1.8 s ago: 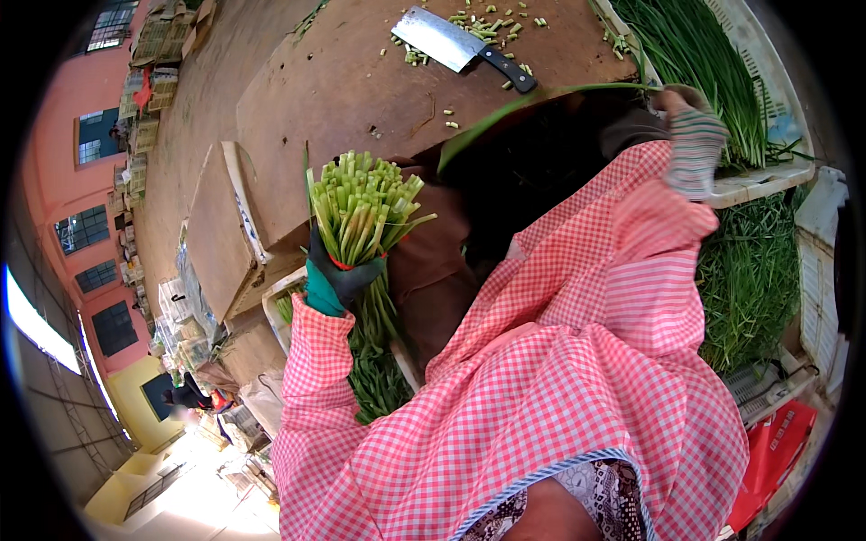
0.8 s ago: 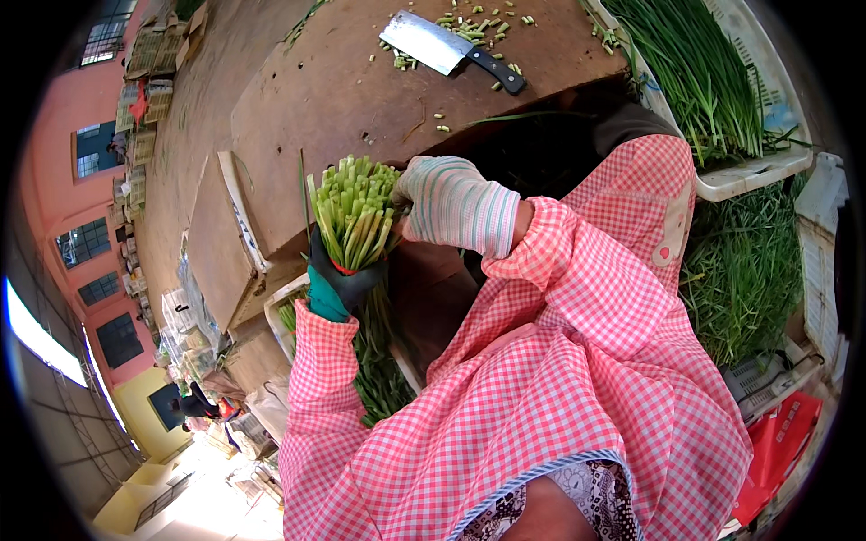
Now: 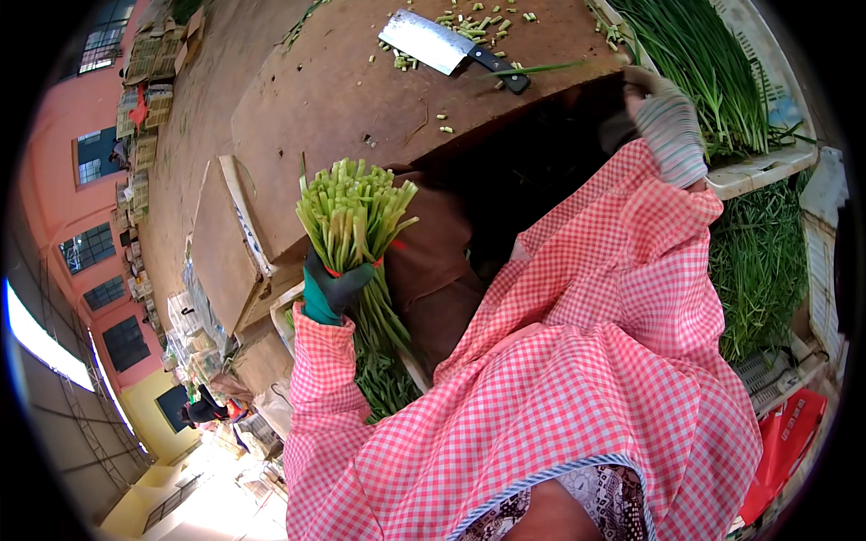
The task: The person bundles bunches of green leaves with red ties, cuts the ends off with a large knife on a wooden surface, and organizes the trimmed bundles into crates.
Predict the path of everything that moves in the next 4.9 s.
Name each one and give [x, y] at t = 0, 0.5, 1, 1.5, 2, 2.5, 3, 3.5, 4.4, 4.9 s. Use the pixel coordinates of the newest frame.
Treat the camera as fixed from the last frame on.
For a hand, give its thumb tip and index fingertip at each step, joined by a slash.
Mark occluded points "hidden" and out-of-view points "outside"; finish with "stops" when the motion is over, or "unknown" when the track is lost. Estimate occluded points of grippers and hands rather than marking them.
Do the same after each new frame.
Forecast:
bundle of green leaves with red tie: [359, 264] [353, 259] [355, 263] [357, 263] [362, 267] [364, 266] [374, 262] [377, 271] [380, 265] [389, 260]
left hand: [367, 268]/[348, 221] [368, 262]/[349, 212] [374, 265]/[353, 213] [383, 261]/[357, 212] [378, 270]/[354, 216] [388, 261]/[360, 213] [396, 261]/[363, 212] [393, 277]/[348, 226] [402, 264]/[353, 214] [415, 272]/[351, 217]
right hand: [615, 91]/[614, 81] [388, 195]/[387, 177] [392, 212]/[390, 192] [388, 193]/[387, 186] [627, 72]/[632, 69] [406, 199]/[404, 188] [432, 170]/[440, 160] [603, 144]/[605, 140] [423, 184]/[406, 184] [459, 161]/[459, 156]

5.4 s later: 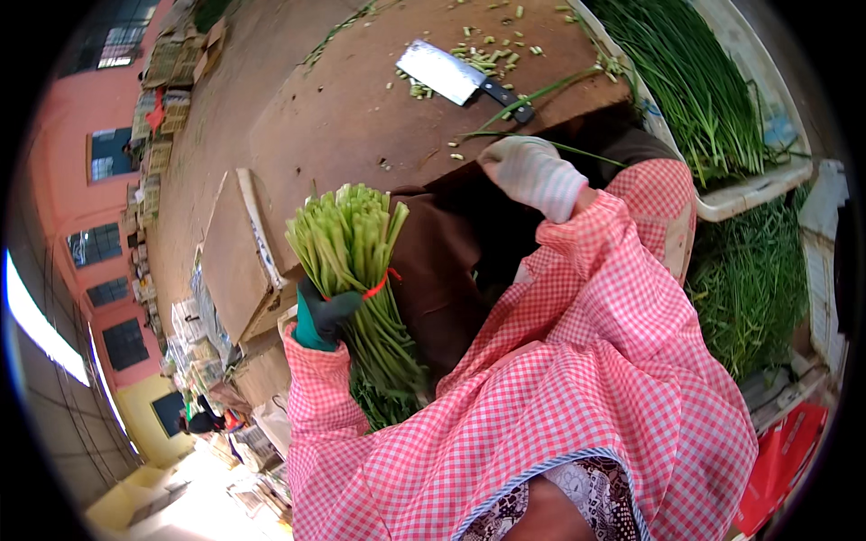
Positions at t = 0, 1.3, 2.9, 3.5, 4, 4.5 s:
bundle of green leaves with red tie: [363, 291] [394, 318] [311, 404] [354, 483] [414, 458] [438, 412]
left hand: [355, 295]/[347, 248] [379, 307]/[402, 259] [337, 407]/[287, 377] [379, 494]/[361, 468] [465, 467]/[423, 479] [460, 460]/[422, 455]
right hand: [487, 166]/[489, 163] [419, 231]/[418, 214] [322, 411]/[294, 336] [355, 453]/[325, 466] [410, 435]/[392, 434] [461, 448]/[462, 442]

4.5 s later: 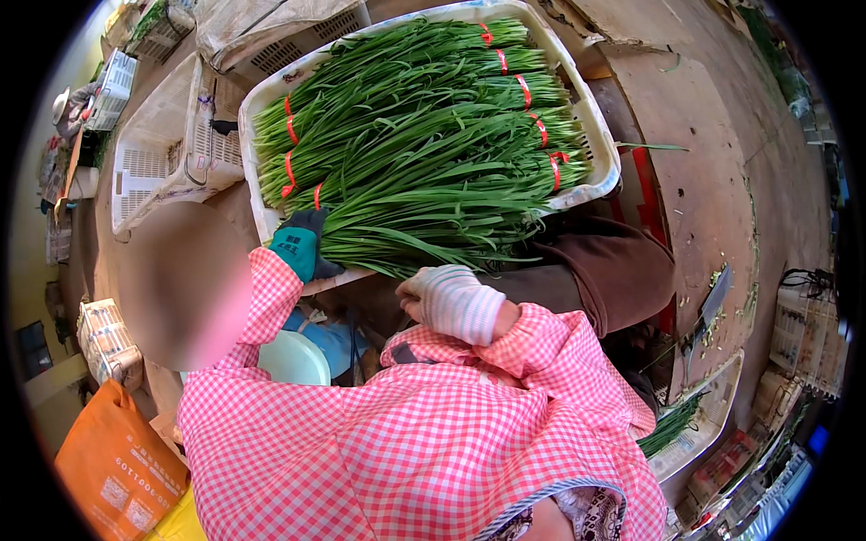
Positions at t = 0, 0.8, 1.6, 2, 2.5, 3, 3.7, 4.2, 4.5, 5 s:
bundle of green leaves with red tie: [413, 227] [401, 181] [417, 193] [421, 190] [417, 180] hidden hidden hidden hidden hidden
left hand: [335, 266]/[327, 205] [346, 251]/[327, 203] [423, 203]/[431, 173] [423, 200]/[434, 169] [479, 197]/[484, 138] [569, 157]/[588, 115] [616, 237]/[626, 236] [674, 385]/[684, 386] [660, 401]/[667, 402] [657, 404]/[663, 410]
right hand: [412, 300]/[410, 291] [406, 219]/[412, 222] [452, 257]/[454, 251] [469, 236]/[469, 228] [535, 216]/[530, 204] [671, 290]/[669, 283] [646, 423]/[649, 420] [608, 453]/[611, 459] [602, 463]/[610, 472] [603, 459]/[614, 465]

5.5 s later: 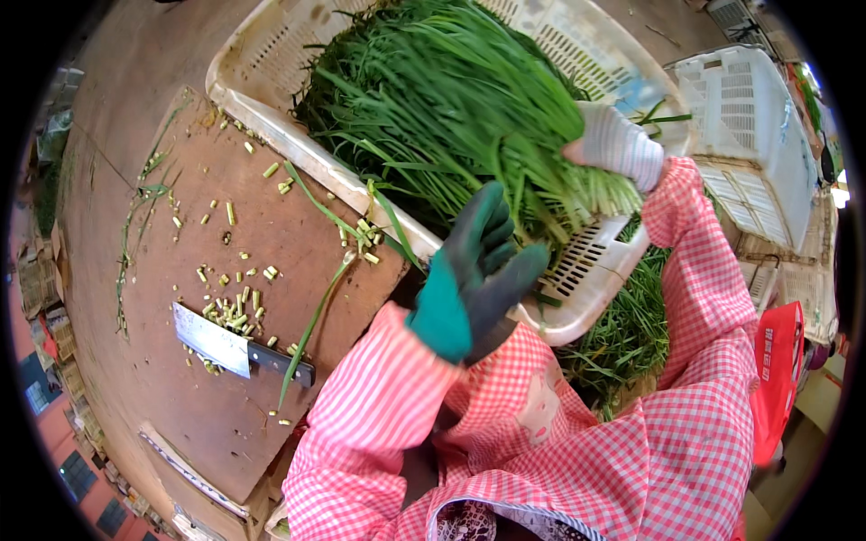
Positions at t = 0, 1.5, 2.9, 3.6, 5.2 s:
loose bunch of long green leaves: [494, 115] [467, 136] [335, 340] [92, 261] [156, 407]
left hand: [528, 249]/[497, 199] [503, 186]/[504, 190] [415, 459]/[356, 393] [94, 403]/[43, 328] [91, 483]/[86, 473]
right hand: [564, 148]/[561, 123] [518, 220]/[522, 168] [388, 422]/[364, 404] [241, 378]/[188, 312] [352, 356]/[344, 273]

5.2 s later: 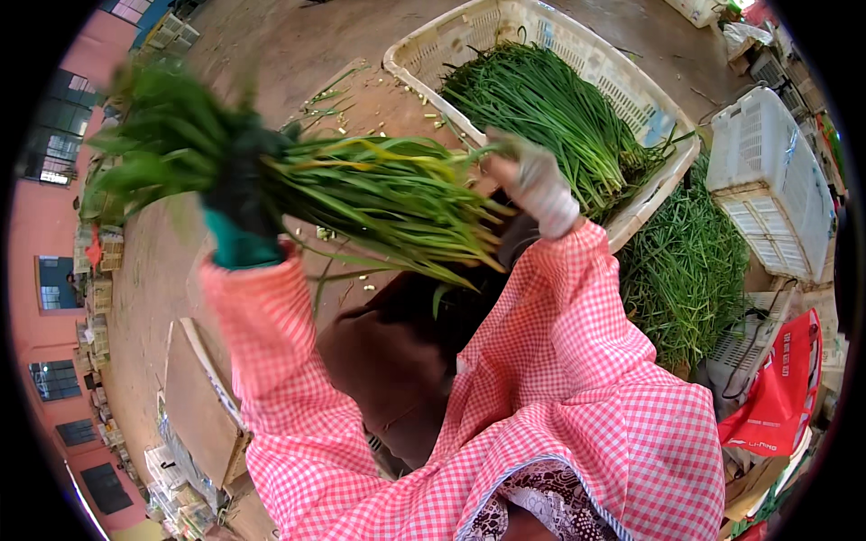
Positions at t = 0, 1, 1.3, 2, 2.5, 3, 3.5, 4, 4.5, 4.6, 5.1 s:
loose bunch of long green leaves: [318, 176] [362, 353] [516, 267] [500, 318] [482, 331] [478, 305] [523, 175] [514, 312] [498, 314] [494, 308] [482, 313]
left hand: [258, 141]/[258, 137] [274, 439]/[266, 407] [410, 316]/[414, 288] [434, 341]/[436, 319] [402, 360]/[408, 337] [394, 320]/[399, 294] [390, 250]/[399, 199] [442, 327]/[444, 311] [430, 337]/[430, 320] [423, 342]/[423, 323] [406, 342]/[405, 325]
right hand: [481, 160]/[478, 141] [485, 297]/[472, 269] [668, 268]/[660, 252] [577, 311]/[579, 298] [643, 342]/[648, 335] [586, 312]/[586, 308] [672, 308]/[674, 292] [660, 323]/[655, 316] [585, 329]/[593, 308] [556, 331]/[566, 312] [648, 329]/[653, 323]

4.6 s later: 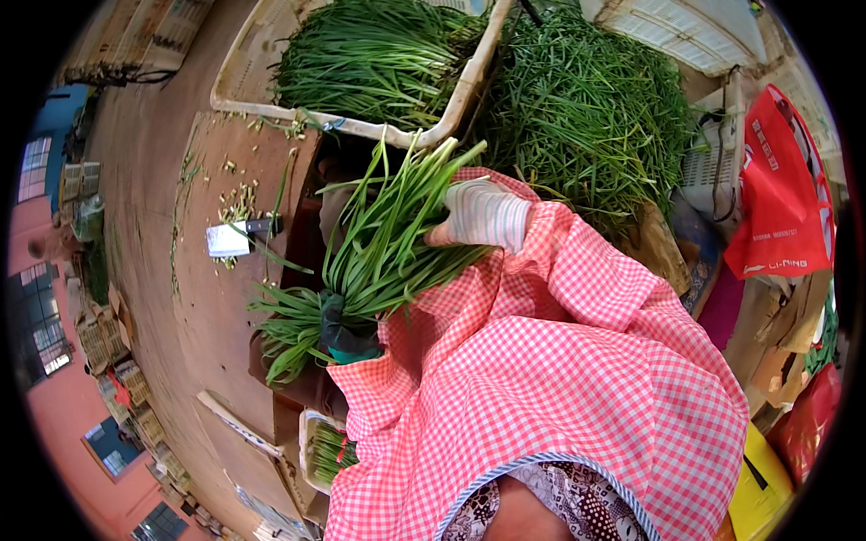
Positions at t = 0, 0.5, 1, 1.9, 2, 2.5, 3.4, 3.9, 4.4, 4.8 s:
left hand: [332, 306]/[327, 290] [323, 312]/[317, 298] [321, 308]/[328, 286] [327, 304]/[330, 285] [328, 306]/[332, 287] [330, 301]/[340, 275] [329, 304]/[340, 281] [320, 296]/[330, 271] unknown
right hand: [433, 237]/[452, 212] [573, 187]/[577, 178] [475, 210]/[466, 210] [504, 228]/[499, 225] [546, 207]/[543, 200] [458, 237]/[445, 217] [587, 173]/[590, 156] [501, 202]/[493, 201] [477, 186]/[472, 188] [663, 134]/[669, 110]

